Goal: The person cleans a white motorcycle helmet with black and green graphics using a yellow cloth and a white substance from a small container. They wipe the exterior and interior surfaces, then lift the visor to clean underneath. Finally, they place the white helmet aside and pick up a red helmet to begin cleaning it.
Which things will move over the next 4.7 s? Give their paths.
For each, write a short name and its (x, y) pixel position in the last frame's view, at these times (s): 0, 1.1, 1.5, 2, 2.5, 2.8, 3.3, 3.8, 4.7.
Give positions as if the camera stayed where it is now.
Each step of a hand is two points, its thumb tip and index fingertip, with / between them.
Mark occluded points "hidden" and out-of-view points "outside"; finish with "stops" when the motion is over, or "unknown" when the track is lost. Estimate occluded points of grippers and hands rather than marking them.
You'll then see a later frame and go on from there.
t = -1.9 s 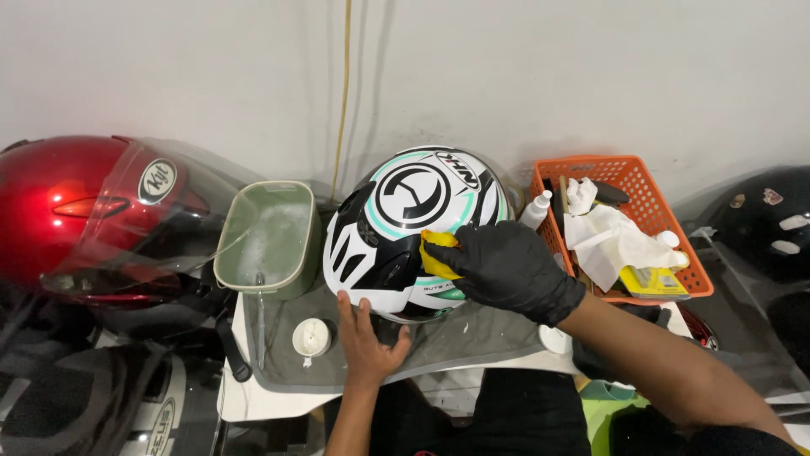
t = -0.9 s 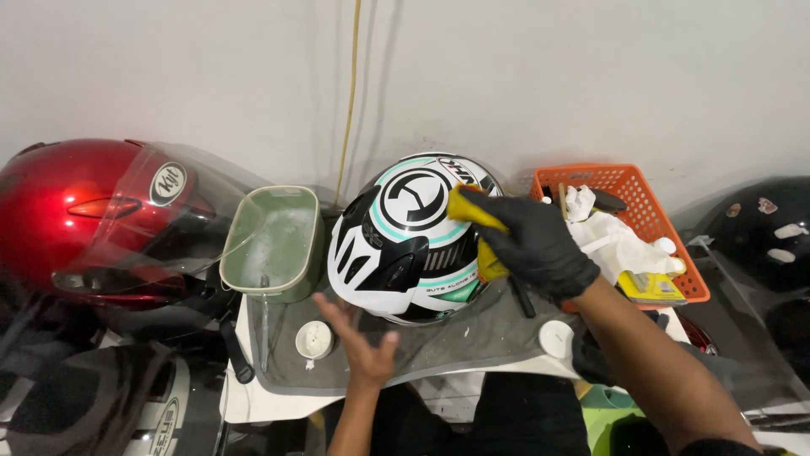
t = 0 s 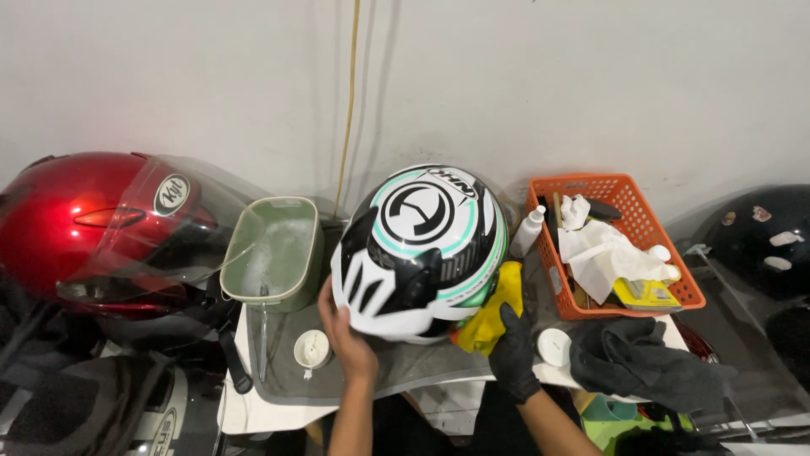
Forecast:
yellow cloth: (494, 313) (542, 295) (502, 365) (470, 403) (481, 404) (490, 389) (496, 384) (509, 395) (433, 380)
small container of white paste: (311, 348) (311, 348) (311, 348) (311, 348) (311, 348) (311, 348) (311, 348) (311, 348) (395, 370)
left hand: (344, 307)/(331, 279) (338, 381)/(311, 366) (402, 417)/(391, 392) (444, 387)/(445, 376) (454, 373)/(449, 376) (466, 392)/(464, 389) (322, 393)/(328, 392) (338, 362)/(280, 339) (411, 383)/(389, 352)
right hand: (510, 308)/(508, 289) (561, 278)/(542, 254) (514, 370)/(492, 341) (467, 404)/(455, 385) (496, 371)/(463, 346) (475, 397)/(479, 374) (495, 380)/(481, 379) (498, 395)/(504, 375) (443, 386)/(419, 370)

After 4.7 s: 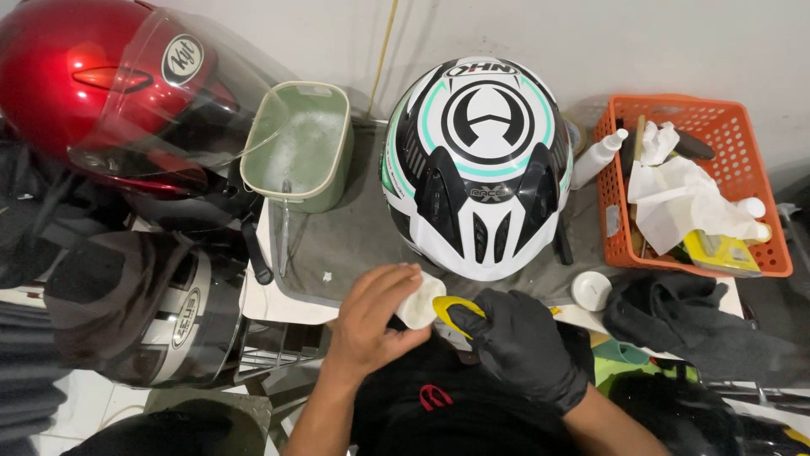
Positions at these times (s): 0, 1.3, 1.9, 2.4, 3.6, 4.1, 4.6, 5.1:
yellow cloth: (458, 313) (582, 315) (552, 296) (550, 268) (480, 285) (516, 241) (530, 205) (531, 206)
small container of white paste: (420, 300) (367, 277) (328, 246) stops
left hand: (435, 314)/(417, 280) (384, 295)/(356, 254) (348, 255)/(310, 229) (434, 263)/(375, 207) (438, 273)/(375, 200) (436, 274)/(374, 198) (438, 271)/(378, 199) (415, 265)/(377, 199)
right hand: (467, 320)/(445, 302) (595, 301)/(591, 303) (548, 300)/(570, 282) (562, 276)/(569, 255) (492, 305)/(478, 271) (522, 258)/(515, 227) (533, 225)/(530, 184) (531, 232)/(528, 191)

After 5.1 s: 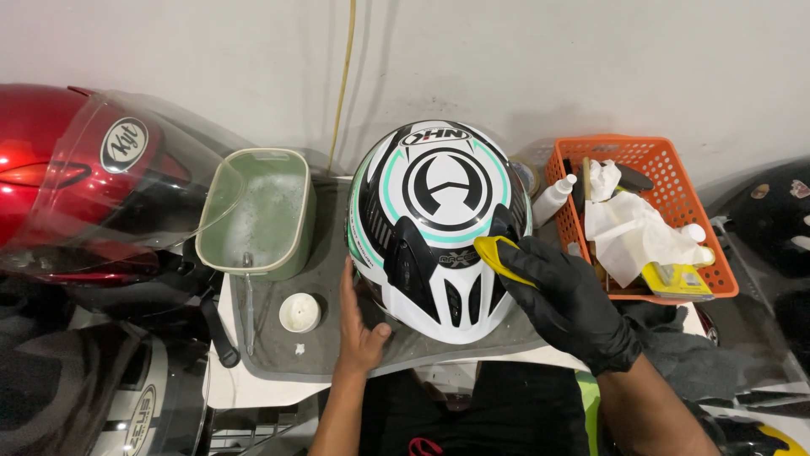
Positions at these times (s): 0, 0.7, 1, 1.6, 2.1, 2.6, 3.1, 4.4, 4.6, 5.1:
yellow cloth: (500, 258) (527, 256) (517, 252) (545, 301) (515, 316) (518, 304) (517, 301) (498, 321) (485, 339) (487, 327)
right hand: (504, 284)/(495, 245) (547, 281)/(540, 250) (530, 272)/(520, 244) (544, 314)/(557, 290) (505, 324)/(515, 311) (514, 322)/(527, 304) (511, 323)/(524, 300) (501, 336)/(500, 320) (487, 346)/(492, 341) (499, 346)/(489, 329)

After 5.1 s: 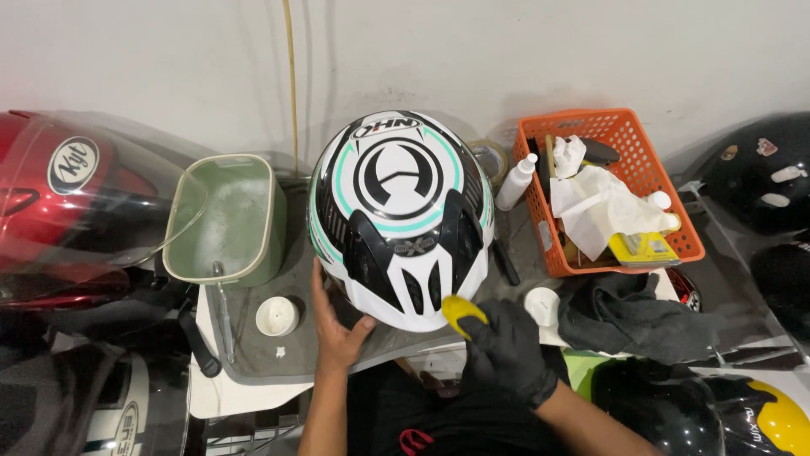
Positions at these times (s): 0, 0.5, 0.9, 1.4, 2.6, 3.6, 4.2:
yellow cloth: (462, 314) (464, 303) (460, 293) (464, 315) (467, 270) (437, 283) (440, 299)
left hand: (371, 316)/(315, 261) (374, 318)/(314, 262) (376, 321)/(315, 261) (377, 319)/(315, 262) (375, 319)/(316, 262) (388, 319)/(317, 261) (389, 317)/(318, 262)
right hand: (477, 332)/(462, 316) (474, 319)/(462, 304) (475, 309)/(460, 292) (476, 329)/(464, 311) (482, 279)/(466, 268) (459, 292)/(438, 283) (460, 311)/(437, 296)

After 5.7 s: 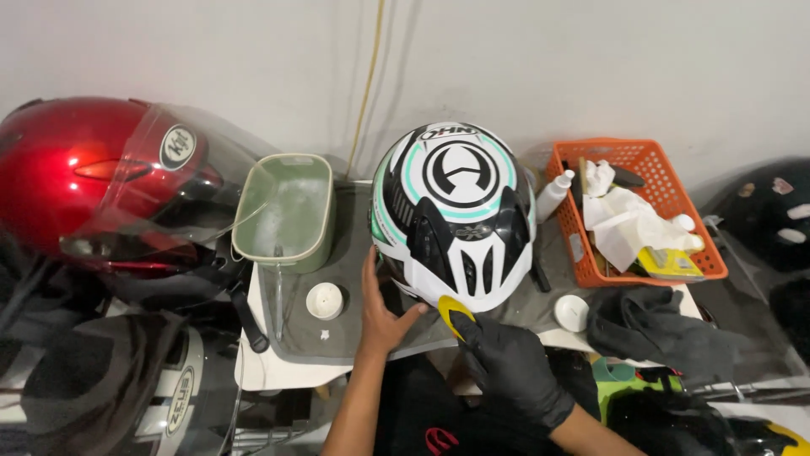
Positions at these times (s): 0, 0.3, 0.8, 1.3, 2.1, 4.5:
yellow cloth: (454, 315) (471, 348) (540, 364) (559, 370) (561, 381) (552, 379)
left hand: (425, 303)/(372, 251) (426, 301)/(372, 250) (414, 318)/(390, 291) (346, 312)/(318, 295) (342, 314)/(306, 289) (477, 224)/(453, 173)
right hand: (470, 345)/(452, 312) (480, 358)/(468, 331) (544, 373)/(530, 338) (565, 373)/(536, 344) (565, 381)/(541, 350) (570, 384)/(550, 362)

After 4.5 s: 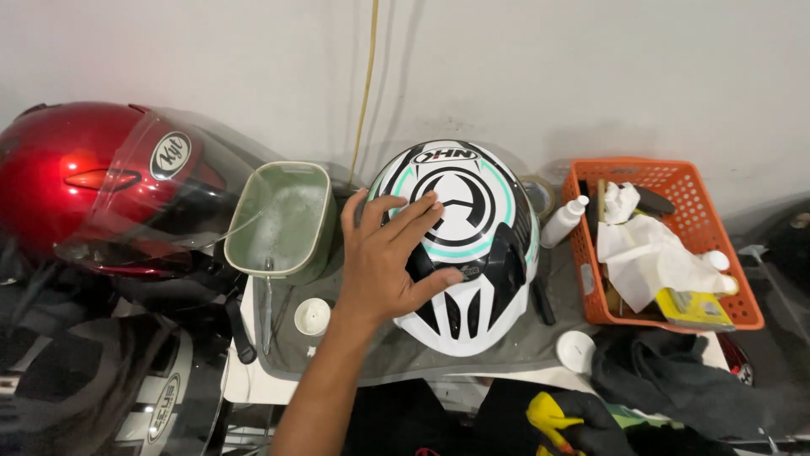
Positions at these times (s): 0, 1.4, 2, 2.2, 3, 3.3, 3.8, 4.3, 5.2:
yellow cloth: (552, 422) (585, 419) (582, 419) (581, 419) (469, 429) (457, 425) (506, 429) (445, 421) (457, 412)
small container of white paste: (313, 317) (313, 317) (314, 319) (312, 318) (433, 404) (429, 398) (357, 371) (429, 385) (425, 376)
left hand: (460, 275)/(442, 211) (334, 333)/(305, 323) (335, 330)/(287, 302) (330, 326)/(285, 301) (441, 415)/(424, 392) (434, 410)/(425, 393) (372, 388)/(331, 348) (436, 399)/(419, 400) (447, 399)/(400, 387)
right hand: (570, 429)/(551, 402) (593, 415)/(575, 381) (626, 405)/(576, 376) (624, 403)/(581, 380) (485, 454)/(458, 422) (465, 448)/(446, 418) (505, 429)/(495, 406) (451, 442)/(432, 413) (458, 432)/(447, 402)

